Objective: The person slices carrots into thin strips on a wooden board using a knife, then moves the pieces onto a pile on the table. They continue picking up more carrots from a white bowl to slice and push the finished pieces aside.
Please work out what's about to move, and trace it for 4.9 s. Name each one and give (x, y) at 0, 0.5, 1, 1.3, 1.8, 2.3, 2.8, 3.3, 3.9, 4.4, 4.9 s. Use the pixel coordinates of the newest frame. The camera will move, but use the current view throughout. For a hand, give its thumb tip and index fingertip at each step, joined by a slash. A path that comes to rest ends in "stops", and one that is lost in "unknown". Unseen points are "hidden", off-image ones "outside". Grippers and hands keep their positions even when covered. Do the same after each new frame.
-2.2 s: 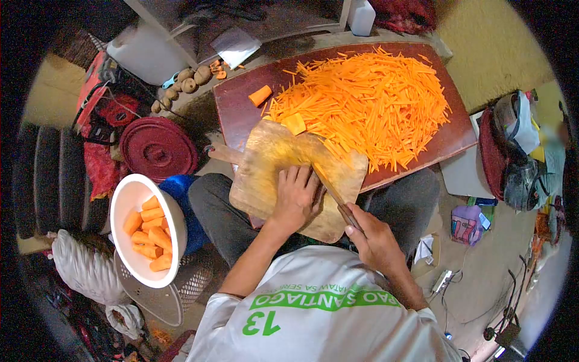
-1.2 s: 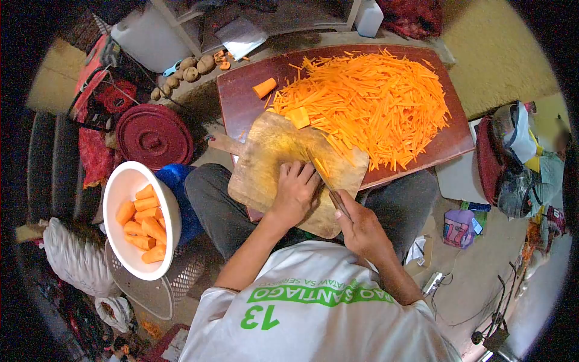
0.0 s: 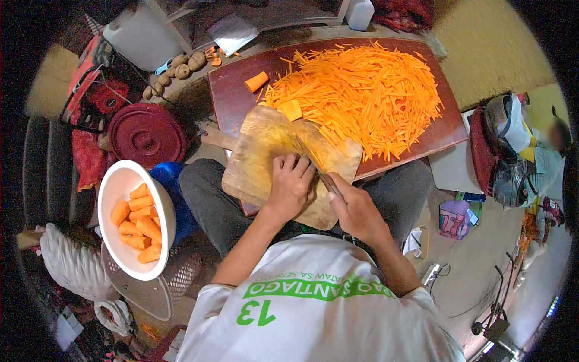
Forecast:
kitchen knife: (318, 169) (319, 171) (323, 176) (311, 160) (315, 165) (315, 170) (317, 172) (308, 162) (311, 162) (327, 189) (350, 165)
left hand: (312, 184)/(315, 166) (309, 180)/(312, 164) (309, 180)/(310, 165) (307, 179)/(309, 165) (307, 184)/(309, 164) (307, 181)/(308, 166) (306, 186)/(306, 170) (306, 185)/(307, 168) (305, 182)/(305, 170) (285, 157)/(282, 150) (298, 122)/(293, 102)
right hand: (332, 195)/(330, 177) (333, 194)/(328, 177) (338, 200)/(333, 185) (322, 180)/(318, 161) (326, 186)/(323, 167) (328, 191)/(324, 173) (329, 195)/(325, 178) (319, 180)/(316, 164) (321, 178)/(318, 165) (345, 209)/(340, 196) (360, 185)/(356, 169)

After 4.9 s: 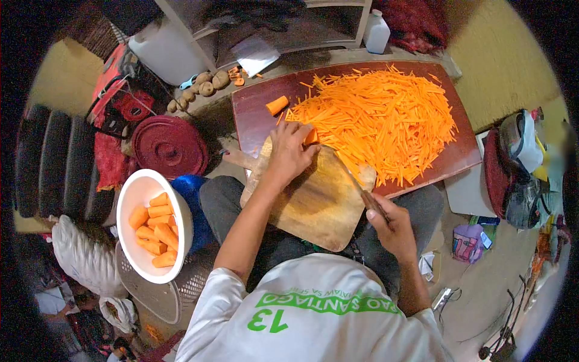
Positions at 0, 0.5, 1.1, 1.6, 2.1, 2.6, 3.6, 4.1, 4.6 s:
kitchen knife: (362, 191) (353, 200) (345, 205) (337, 200) (338, 202) (338, 208) (325, 195) (324, 197) (330, 205)
stack of flat carrot slabs: (308, 136) (314, 157) (320, 184) (319, 184) (319, 185) (319, 187) (318, 184) stops
left hand: (315, 147)/(311, 127) (317, 181)/(314, 173) (325, 200)/(324, 186) (320, 201)/(325, 184) (317, 201)/(323, 185) (317, 202)/(323, 188) (316, 206)/(320, 190) (316, 208)/(318, 192) (314, 211)/(315, 191)
right hand: (370, 210)/(368, 195) (361, 217)/(359, 205) (354, 226)/(352, 207) (347, 219)/(345, 204) (347, 223)/(344, 208) (346, 230)/(343, 214) (337, 218)/(334, 204) (337, 218)/(333, 204) (339, 225)/(338, 210)

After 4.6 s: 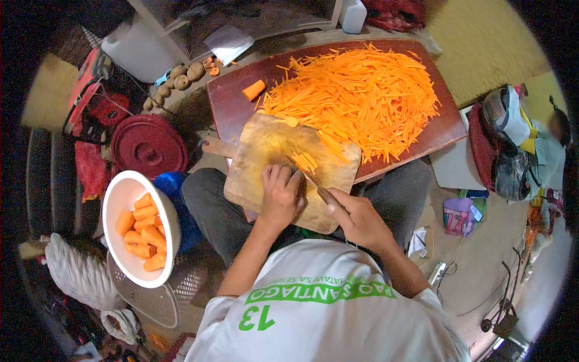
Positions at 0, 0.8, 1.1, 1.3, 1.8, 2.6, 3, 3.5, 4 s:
kitchen knife: (317, 186) (312, 180) (305, 179) (309, 174) (320, 179) (337, 173) (333, 175) (326, 174) (318, 180)
small carrot slice: (291, 121) (291, 121) (291, 121) (291, 121) (291, 121) (291, 123) (297, 159) stops
left hand: (300, 194)/(300, 173) (298, 191)/(299, 174) (299, 187)/(299, 175) (299, 186)/(298, 176) (293, 180)/(291, 177) (295, 130)/(293, 124) (293, 162)/(289, 159) (297, 169)/(296, 157) (298, 173)/(300, 159)
right hand: (328, 206)/(325, 191) (326, 199)/(323, 185) (317, 198)/(313, 182) (322, 188)/(319, 170) (336, 192)/(330, 185) (354, 195)/(348, 184) (345, 196)/(341, 186) (338, 194)/(336, 182) (327, 199)/(325, 187)

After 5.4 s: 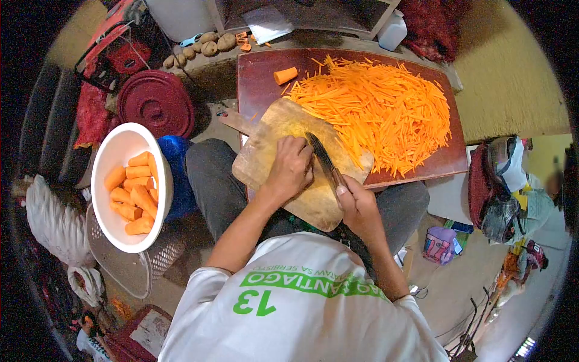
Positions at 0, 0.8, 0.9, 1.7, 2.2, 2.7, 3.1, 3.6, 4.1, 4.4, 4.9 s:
kitchen knife: (330, 168) (355, 155) (349, 156) (328, 175) (344, 173) (344, 174) (338, 171) (343, 162) (341, 168) (339, 169) (338, 172)
peeled carrot chunk: (286, 75) (286, 75) (286, 75) (286, 75) (286, 75) (286, 75) (286, 75) (286, 76) (283, 77) (293, 119) (296, 151)
small carrot slice: (310, 149) (337, 135) hidden hidden hidden hidden hidden hidden hidden hidden hidden
left hand: (306, 167)/(311, 150) (303, 149)/(303, 148) (304, 148)/(304, 140) (311, 141)/(310, 119) (331, 141)/(342, 110) (341, 144)/(350, 114) (324, 125)/(328, 99) (295, 87)/(294, 65) (285, 82)/(285, 63) (294, 129)/(291, 106) (299, 162)/(297, 150)
right hand: (340, 186)/(334, 177) (364, 173)/(358, 164) (358, 177)/(354, 166) (332, 199)/(334, 177) (344, 196)/(350, 172) (344, 195)/(347, 173) (345, 198)/(348, 174) (360, 185)/(352, 179) (350, 187)/(352, 177) (349, 188)/(347, 176) (349, 196)/(347, 181)

